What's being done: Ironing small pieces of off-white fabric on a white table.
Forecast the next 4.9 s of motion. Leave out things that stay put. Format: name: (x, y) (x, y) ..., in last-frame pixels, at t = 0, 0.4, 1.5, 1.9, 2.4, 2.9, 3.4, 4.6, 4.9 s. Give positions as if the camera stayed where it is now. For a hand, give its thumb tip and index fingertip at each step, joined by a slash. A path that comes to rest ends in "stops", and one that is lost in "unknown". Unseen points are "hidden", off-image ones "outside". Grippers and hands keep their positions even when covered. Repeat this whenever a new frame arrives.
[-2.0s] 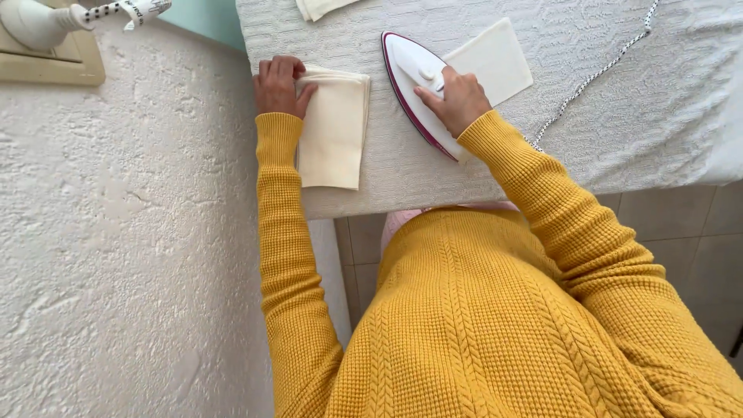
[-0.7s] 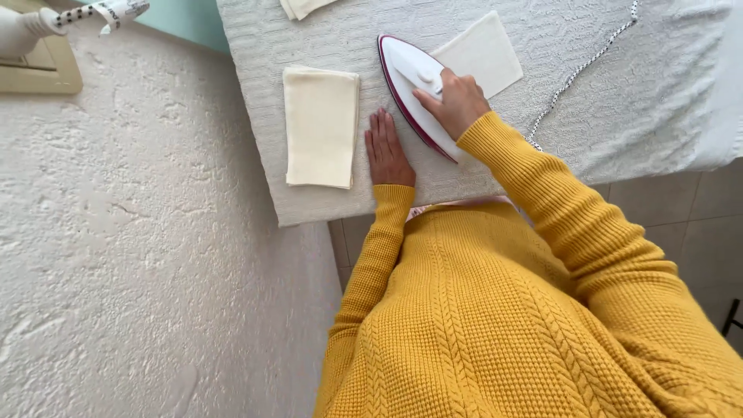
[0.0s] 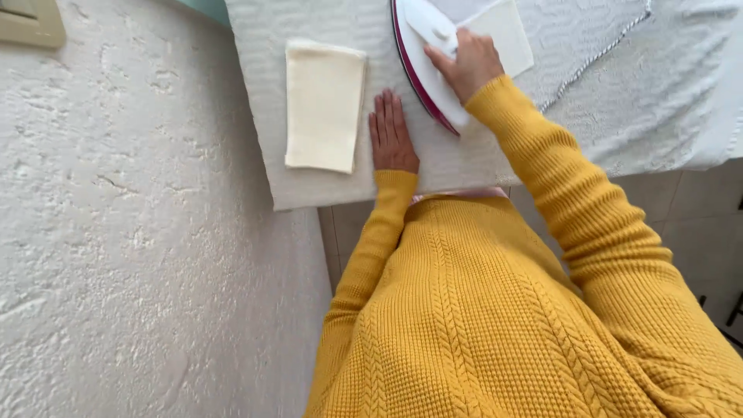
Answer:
white and magenta iron: (434, 58) (440, 62) (489, 45) (508, 36) (583, 25) (604, 45) stops
off-white fabric rectangle: (474, 51) (474, 51) (474, 51) (474, 51) (496, 77) (430, 141) (302, 152) stops
off-white fabric rectangle: hidden hidden hidden hidden hidden hidden hidden (394, 75) (453, 71)
left hand: (396, 131)/(392, 95) (407, 105)/(397, 72) (432, 90)/(418, 56) (431, 90)/(419, 55) (428, 88)/(405, 60) (399, 123)/(385, 120) (303, 177)/(295, 172) (396, 55)/(384, 36) (415, 90)/(417, 81)
right hand: (427, 54)/(451, 51) (438, 64)/(467, 63) (483, 33)/(507, 29) (505, 17)/(526, 20) (572, 0)/outside (454, 70)/(448, 48) (306, 82)/(306, 67) (407, 66)/(409, 36) (494, 76)/(493, 68)

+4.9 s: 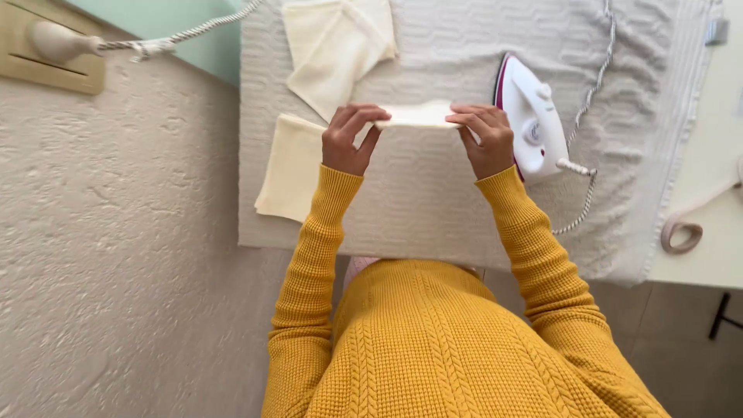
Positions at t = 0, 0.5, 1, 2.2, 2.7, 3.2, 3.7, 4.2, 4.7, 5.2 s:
white and magenta iron: (532, 121) (532, 121) (532, 121) (532, 121) (532, 121) (525, 128) (535, 141) stops
off-white fabric rectangle: (416, 116) (430, 159) (426, 160) (426, 160) (426, 165) (429, 164) (427, 156) stops
left hand: (380, 122)/(382, 115) (377, 161)/(380, 149) (383, 149)/(382, 137) (384, 149)/(383, 136) (389, 162)/(380, 153) (400, 167)/(396, 158) (456, 163)/(450, 160) (458, 159)/(453, 156) (451, 153)/(448, 151) (474, 223)/(473, 217)
right hand: (450, 127)/(449, 120) (574, 152)/(543, 145) (695, 116)/(672, 103) (710, 135)/(742, 112) (576, 96)/(598, 83) (524, 115)/(534, 121) (534, 143)/(545, 145) (535, 153)/(545, 153) (537, 154)/(547, 155) (539, 150)/(549, 148)

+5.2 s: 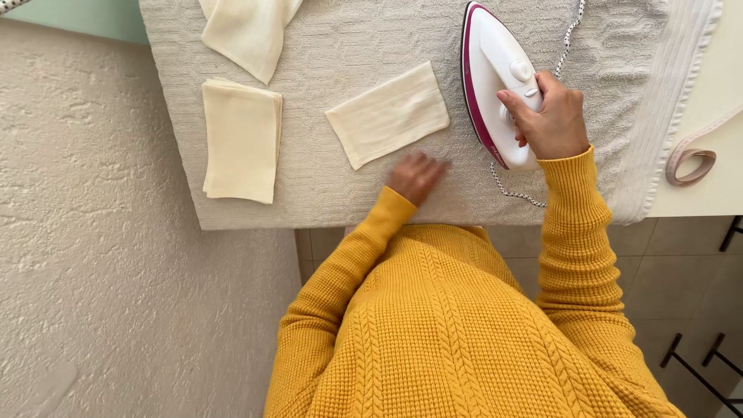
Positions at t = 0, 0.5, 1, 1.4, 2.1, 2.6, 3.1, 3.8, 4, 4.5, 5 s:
white and magenta iron: (502, 86) (485, 97) (414, 91) (372, 115) (321, 111) (319, 105) (324, 97) (309, 93) (317, 111) (315, 107) (314, 104)
left hand: (444, 180)/(444, 174) (414, 133)/(425, 114) (354, 134)/(341, 100) (328, 137)/(310, 105) (313, 153)/(290, 123) (300, 159)/(289, 132) (253, 173)/(253, 137) (297, 151)/(290, 117) (300, 143)/(287, 112) stops
right hand: (500, 93)/(515, 89) (484, 104)/(500, 100) (412, 87)/(437, 85) (369, 102)/(393, 93) (322, 106)/(350, 95) (324, 101)/(350, 97) (331, 101)/(358, 98) (319, 96)/(349, 94) stops

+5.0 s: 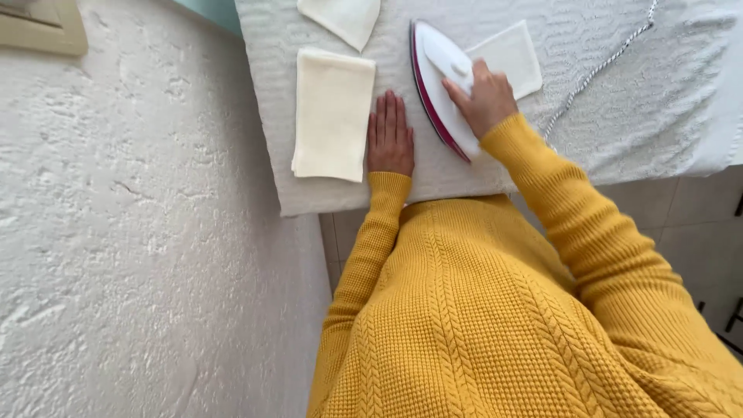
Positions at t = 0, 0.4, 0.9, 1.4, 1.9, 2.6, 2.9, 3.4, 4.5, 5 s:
white and magenta iron: (448, 88) (441, 81) (454, 97) (450, 92) (443, 85) (451, 92) (460, 82) (491, 58) (520, 45) (530, 50)
left hand: (410, 128)/(397, 99) (410, 129)/(397, 99) (409, 127)/(396, 97) (409, 127)/(396, 97) (409, 126)/(396, 97) (408, 126)/(395, 96) (407, 128)/(395, 99) (446, 96)/(442, 57) (460, 93)/(442, 56) (460, 93)/(442, 58)
right hand: (445, 83)/(470, 78) (443, 79)/(470, 79) (449, 87)/(474, 80) (446, 82)/(473, 79) (443, 85)/(472, 80) (446, 82)/(474, 77) (458, 73)/(481, 75) (486, 52)/(513, 51) (516, 30)/(545, 29) (531, 34)/(556, 34)

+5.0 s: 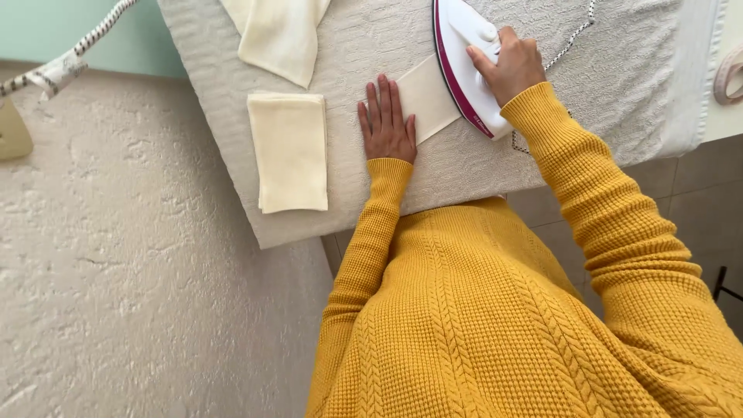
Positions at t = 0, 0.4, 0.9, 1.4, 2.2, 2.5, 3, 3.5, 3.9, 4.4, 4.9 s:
white and magenta iron: (474, 64) (474, 65) (479, 65) (482, 64) (525, 61) (433, 99) (416, 113) (402, 97) (418, 105) (416, 90) (435, 81)
left hand: (412, 114)/(390, 82) (413, 114)/(391, 83) (414, 114)/(391, 83) (415, 114)/(393, 83) (404, 122)/(381, 92) (385, 149)/(365, 123) (381, 151)/(363, 126) (381, 151)/(362, 126) (379, 151)/(361, 126) (397, 130)/(376, 102) (408, 122)/(385, 91)
right hand: (471, 50)/(497, 46) (472, 51)/(499, 44) (477, 53)/(487, 65) (478, 50)/(500, 52) (518, 37)/(530, 52) (427, 89)/(449, 92) (405, 107)/(430, 101) (397, 95)/(423, 92) (407, 97)/(432, 88) (413, 81)/(441, 79) (427, 66)/(455, 65)

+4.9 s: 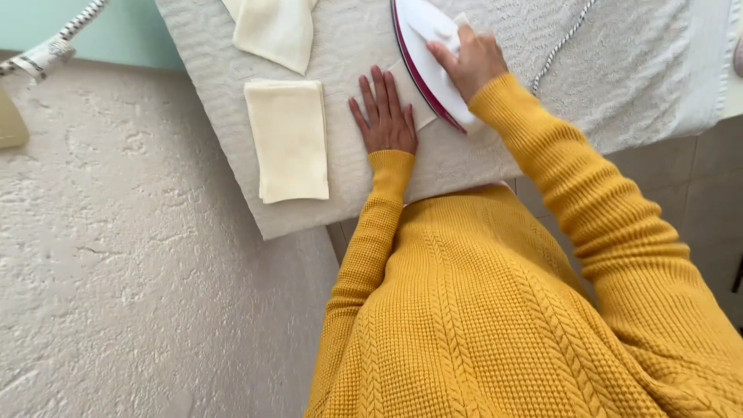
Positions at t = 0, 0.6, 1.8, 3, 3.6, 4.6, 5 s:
white and magenta iron: (437, 60) (457, 51) (534, 28) (568, 4) (504, 58) (450, 49) (437, 62)
off-white fabric rectangle: (430, 79) (430, 79) (430, 79) (446, 78) (442, 87) (434, 81) (431, 85)
left hand: (410, 105)/(385, 73) (409, 104)/(385, 74) (401, 98)/(385, 68) (403, 142)/(413, 131) (390, 91)/(374, 89) (382, 79)/(370, 86) (378, 82)/(367, 88)
right hand: (427, 45)/(457, 43) (448, 31)/(475, 33) outside (498, 62)/(494, 61) (504, 41)/(519, 47) (441, 37)/(468, 30) (430, 55)/(455, 44)

